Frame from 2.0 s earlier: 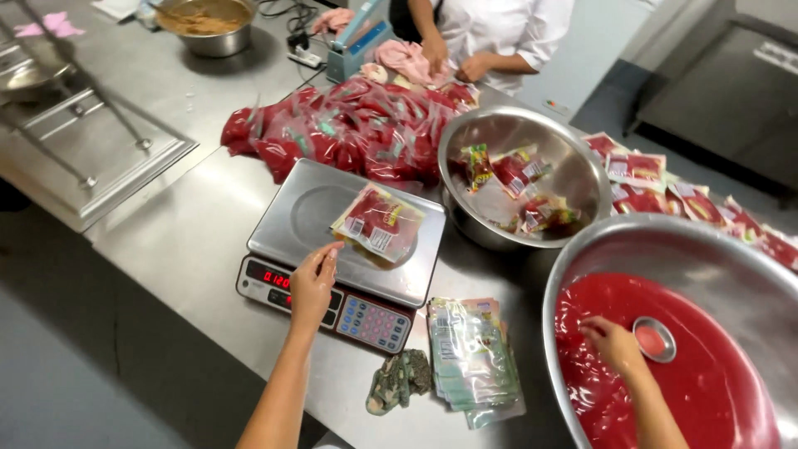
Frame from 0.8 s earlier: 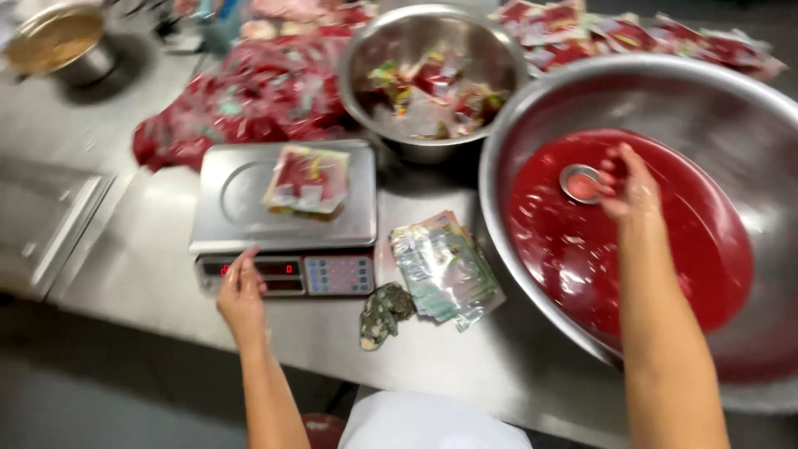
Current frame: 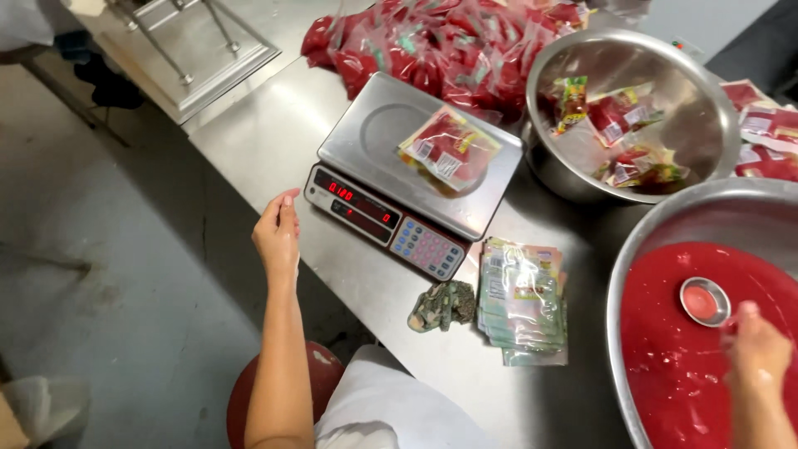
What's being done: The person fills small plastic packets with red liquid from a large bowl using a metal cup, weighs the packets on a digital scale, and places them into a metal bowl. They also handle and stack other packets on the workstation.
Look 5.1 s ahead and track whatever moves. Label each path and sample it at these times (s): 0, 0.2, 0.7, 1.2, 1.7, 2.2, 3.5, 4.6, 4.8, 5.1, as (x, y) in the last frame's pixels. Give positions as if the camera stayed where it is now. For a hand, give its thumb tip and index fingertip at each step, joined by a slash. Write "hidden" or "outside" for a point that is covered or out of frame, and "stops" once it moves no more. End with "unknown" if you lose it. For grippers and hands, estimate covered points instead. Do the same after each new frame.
printed plastic packet with red filling: (449, 148) (449, 148) (454, 144) (446, 141) (431, 145) (433, 145) (592, 216) (741, 296) (734, 288) (742, 274)
small round metal cup: (704, 302) (704, 302) (704, 302) (704, 302) (704, 302) (704, 302) hidden (681, 306) (690, 300) (666, 294)
left hand: (286, 200)/(299, 193) (292, 188)/(304, 182) (426, 149)/(432, 133) (423, 145)/(427, 129) (469, 209)/(477, 187) (457, 166)/(471, 140) (614, 177)/(615, 170) (774, 248)/(771, 242) (748, 245)/(758, 240) (758, 235)/(757, 230)
right hand: (742, 303)/(718, 324) (679, 248)/(685, 237) (457, 155)/(458, 153) (428, 150)/(435, 147) (682, 236)/(683, 213) (726, 334)/(747, 340) (646, 301)/(655, 291) (697, 308)/(693, 306) (698, 303)/(700, 303) (668, 302)/(676, 295)

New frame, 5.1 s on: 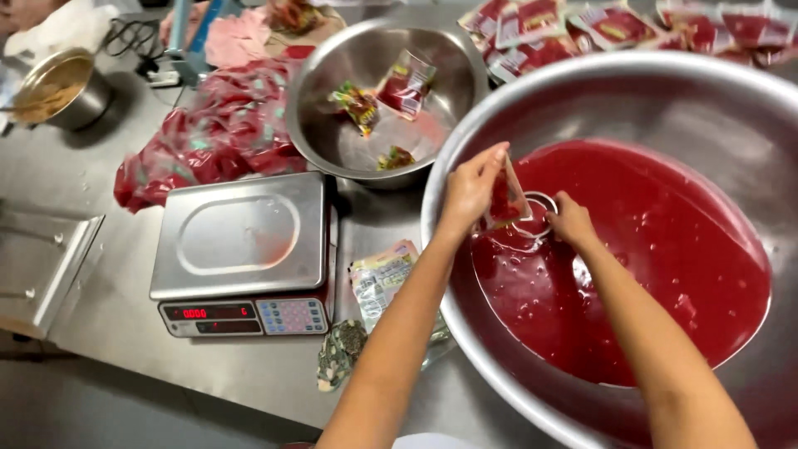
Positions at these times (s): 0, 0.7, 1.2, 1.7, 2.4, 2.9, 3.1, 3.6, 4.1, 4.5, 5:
printed plastic packet with red filling: (504, 196) (505, 214) (518, 229) (521, 241) (537, 254) (606, 256) (608, 277) (324, 213) (256, 225) (259, 217) (238, 226)
small round metal cup: (534, 215) (544, 209) (575, 195) (572, 199) (587, 270) stops
left hand: (505, 150)/(510, 143) (503, 168)/(505, 167) (523, 186)/(521, 203) (524, 190)/(523, 209) (543, 202)/(538, 242) (574, 222)/(597, 206) (569, 235)/(588, 239) (301, 180)/(320, 180) (226, 205)/(235, 202) (216, 208)/(216, 204) (202, 213)/(205, 212)
right hand: (544, 218)/(549, 207) (562, 211)/(563, 199) (605, 193)/(602, 184) (597, 194)/(603, 183) (606, 267)/(593, 228) (644, 256)/(625, 235) (655, 268)/(629, 242) (347, 230)/(332, 216) (250, 221)/(242, 212) (249, 228)/(229, 198) (237, 232)/(216, 211)

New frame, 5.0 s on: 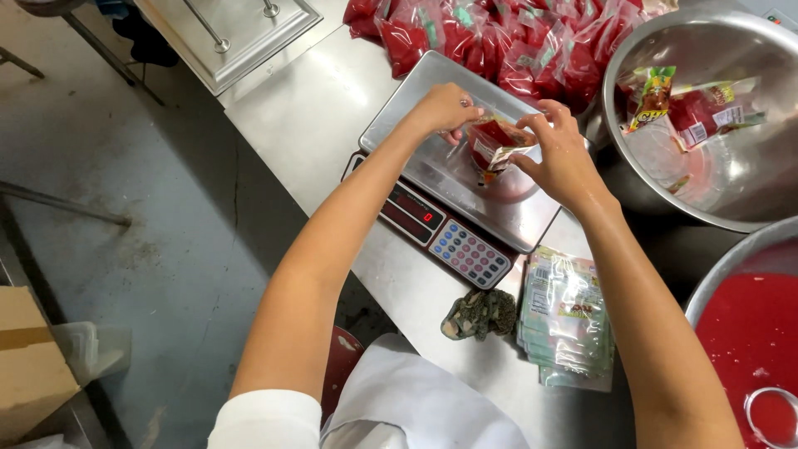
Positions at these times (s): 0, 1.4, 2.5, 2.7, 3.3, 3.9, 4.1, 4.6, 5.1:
printed plastic packet with red filling: (499, 146) (664, 178) (736, 183) stops
printed clear plastic packet: (566, 306) (566, 306) (566, 306) (566, 306) (560, 311) (578, 287) (598, 275) (583, 258) (615, 268)
left hand: (483, 111)/(469, 107) (487, 124)/(498, 120) (429, 162)/(432, 145) (571, 311)/(585, 293) (547, 327)/(549, 323) (570, 287)/(570, 285) (588, 283)/(586, 275) (593, 263)/(617, 260) (642, 319)/(661, 321)
right hand: (515, 159)/(519, 127) (707, 157)/(714, 167) (797, 150)/(797, 151) (710, 198)/(703, 193) (578, 351)/(572, 341) (586, 317)/(586, 322) (595, 297)/(598, 302) (613, 313)/(616, 317) (645, 289)/(626, 277)

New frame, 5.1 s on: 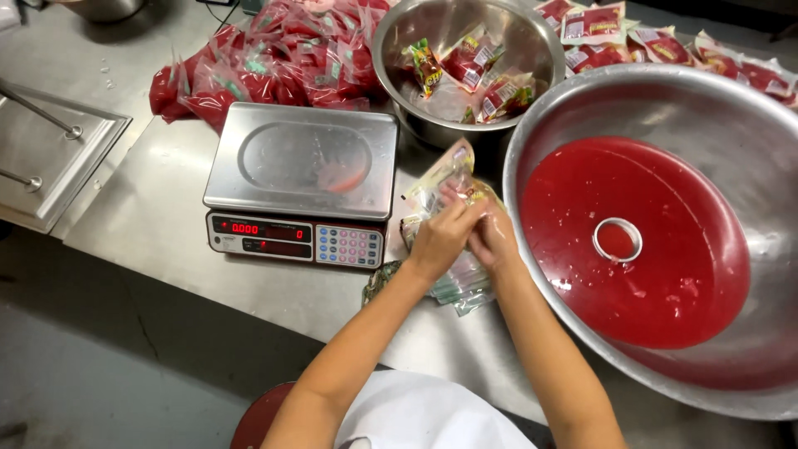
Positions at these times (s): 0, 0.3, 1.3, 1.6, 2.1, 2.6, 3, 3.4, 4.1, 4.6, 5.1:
printed clear plastic packet: (446, 190) (473, 193) (579, 175) (577, 169) (566, 168) (573, 177) (559, 180) (570, 165) (572, 164) (569, 178) (562, 184)
left hand: (476, 213)/(487, 207) (507, 234)/(511, 218) (574, 169)/(585, 155) (570, 163)/(581, 148) (559, 159)/(563, 148) (564, 160)/(566, 154) (550, 153)/(553, 153) (557, 143)/(559, 138) (575, 137)/(576, 130) (567, 149)/(569, 146) (565, 159)/(569, 161)
right hand: (476, 194)/(462, 192) (482, 193)/(461, 194) (658, 196)/(693, 213) (590, 182)/(599, 172) (590, 192)/(586, 182) (609, 146)/(609, 127) (566, 175)/(562, 147) (599, 155)/(591, 150) (537, 220)/(531, 210) (629, 170)/(633, 147) (557, 189)/(561, 179)

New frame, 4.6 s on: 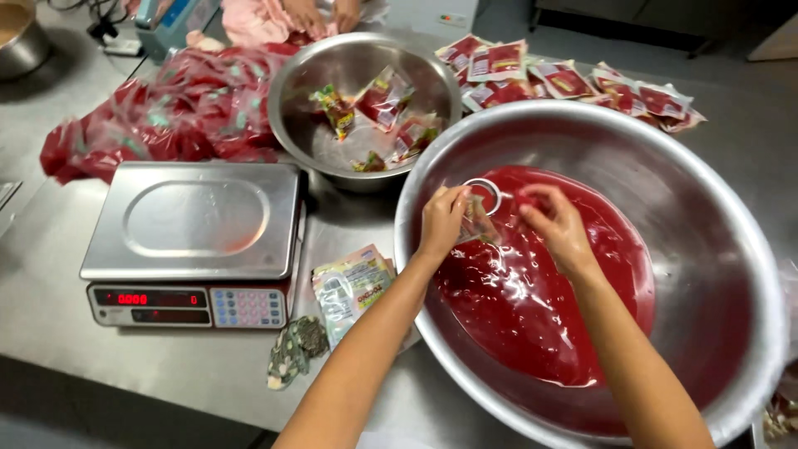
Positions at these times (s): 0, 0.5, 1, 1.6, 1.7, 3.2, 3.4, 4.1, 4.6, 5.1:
printed clear plastic packet: (474, 220) (471, 227) (482, 213) (474, 216) (473, 216) (502, 223) (481, 243) (190, 224) stops
left hand: (467, 192)/(470, 188) (466, 201)/(473, 202) (460, 195)/(466, 193) (467, 193)/(468, 190) (469, 191)/(469, 188) (501, 187)/(503, 188) (487, 193)/(485, 199) (245, 213)/(227, 191) (272, 233)/(261, 218) (226, 219)/(213, 201)
right hand: (518, 214)/(521, 190) (461, 233)/(466, 222) (497, 206)/(489, 194) (470, 222)/(470, 208) (472, 228)/(471, 214) (500, 241)/(498, 229) (505, 241)/(494, 234) (517, 261)/(505, 242) (464, 265)/(466, 252) (458, 248)/(456, 237)

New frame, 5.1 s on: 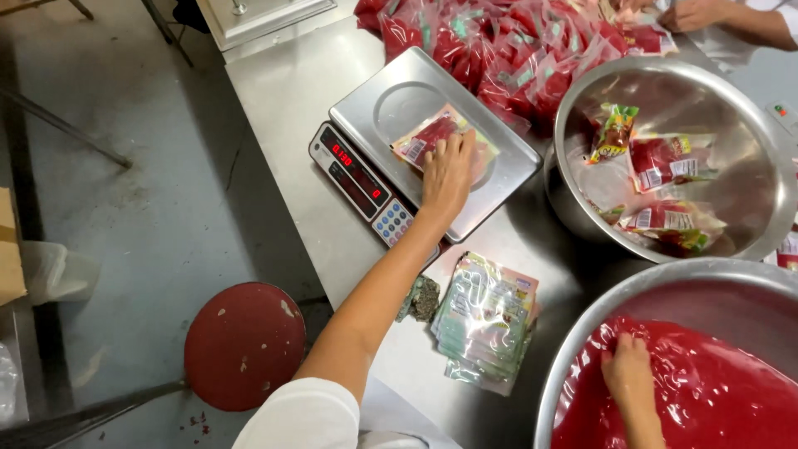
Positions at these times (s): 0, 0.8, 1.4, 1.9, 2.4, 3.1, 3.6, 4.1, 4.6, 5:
printed clear plastic packet: (439, 143) (560, 177) (686, 313) (709, 380) (713, 397) (730, 392) (738, 400) (718, 418) (699, 407) (708, 421)
left hand: (463, 159)/(470, 138) (567, 131)/(576, 129) (703, 274)/(719, 279) (738, 347)/(748, 351) (746, 366)/(756, 371) (753, 367)/(757, 370) (766, 377)/(767, 379) (758, 396)/(759, 397) (736, 383)/(737, 385) (749, 397)/(746, 396)
right hand: (610, 354)/(616, 343) (695, 416)/(691, 410) (609, 366)/(605, 359) (585, 381)/(585, 355) (585, 440)/(584, 399) (709, 430)/(712, 424) (722, 411)/(720, 398) outside/(767, 442) outside outside/(737, 433)

